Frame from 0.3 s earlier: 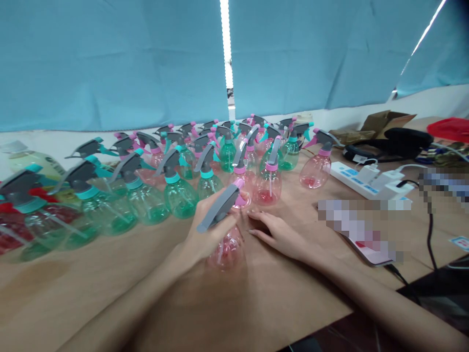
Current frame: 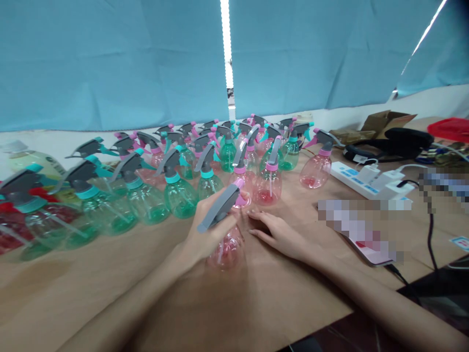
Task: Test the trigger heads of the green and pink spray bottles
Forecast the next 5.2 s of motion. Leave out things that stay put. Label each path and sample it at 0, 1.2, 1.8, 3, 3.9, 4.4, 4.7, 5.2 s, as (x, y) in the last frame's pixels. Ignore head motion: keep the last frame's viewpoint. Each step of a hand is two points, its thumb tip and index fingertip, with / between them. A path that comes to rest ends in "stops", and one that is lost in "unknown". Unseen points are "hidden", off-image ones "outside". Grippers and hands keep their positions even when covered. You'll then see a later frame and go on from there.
pink spray bottle with grey trigger head: (225, 239) (224, 240) (260, 238) (302, 176) (296, 175) stops
pink spray bottle with grey trigger head: (317, 166) (317, 166) (317, 166) (317, 166) (317, 166) (317, 163) (316, 162) (338, 162)
left hand: (234, 215)/(231, 216) (232, 215)/(233, 215) (263, 217)/(268, 214) (271, 231)/(276, 234) (270, 226)/(271, 234) (266, 228)/(260, 238) (270, 228)/(262, 237) (277, 224)/(270, 230)
right hand: (254, 232)/(247, 217) (252, 239)/(245, 217) (247, 269)/(252, 216) (297, 186)/(304, 171) (319, 162)/(323, 157) (313, 159)/(329, 147) (311, 157)/(316, 150) (334, 153)/(344, 147)

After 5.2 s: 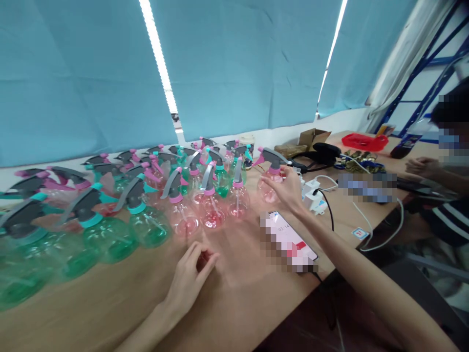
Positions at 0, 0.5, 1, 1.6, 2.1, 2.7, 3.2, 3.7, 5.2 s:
pink spray bottle with grey trigger head: (271, 183) (231, 245) (193, 274) (156, 312) (114, 317) (113, 313) (116, 308) (120, 304) (118, 304)
left hand: (216, 255)/(212, 262) (214, 260)/(210, 239) (193, 266)/(181, 255) (165, 279)/(161, 243) (121, 283)/(140, 251) (122, 279)/(132, 271) unknown
right hand: (264, 177)/(273, 170) (221, 246)/(235, 235) (186, 275)/(191, 262) outside/(163, 269) (161, 316)/(161, 280) (171, 287)/(167, 270) stops

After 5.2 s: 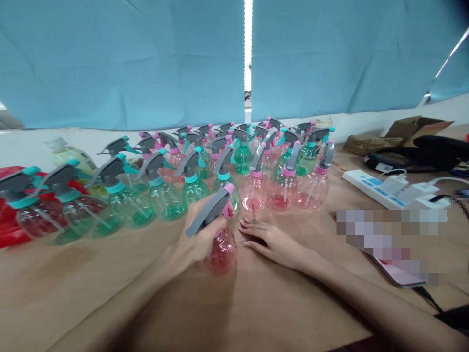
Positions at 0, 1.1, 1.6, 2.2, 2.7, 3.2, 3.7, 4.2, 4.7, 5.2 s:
left hand: (224, 219)/(228, 218) (225, 217)/(235, 205) unknown

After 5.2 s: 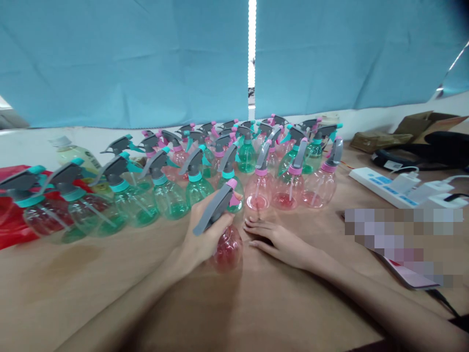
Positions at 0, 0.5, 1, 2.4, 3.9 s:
pink spray bottle with grey trigger head: (226, 240) (226, 240) (225, 241) (333, 230) (349, 176)
right hand: (251, 245)/(240, 231) (251, 246)/(240, 232) (251, 247)/(240, 231) (334, 259)/(325, 211) (360, 202)/(373, 179)

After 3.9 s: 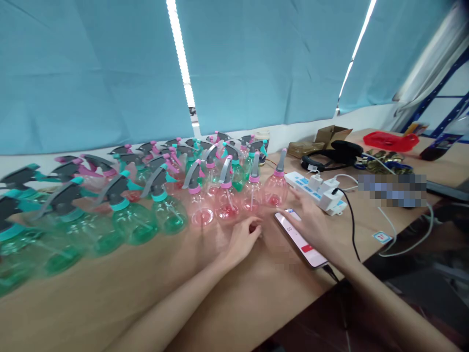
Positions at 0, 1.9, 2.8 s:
green spray bottle with grey trigger head: hidden outside (131, 303)
left hand: (259, 228)/(264, 224) outside (165, 268)/(162, 234)
right hand: (279, 210)/(287, 189) (102, 334)/(100, 306) (161, 324)/(160, 262)

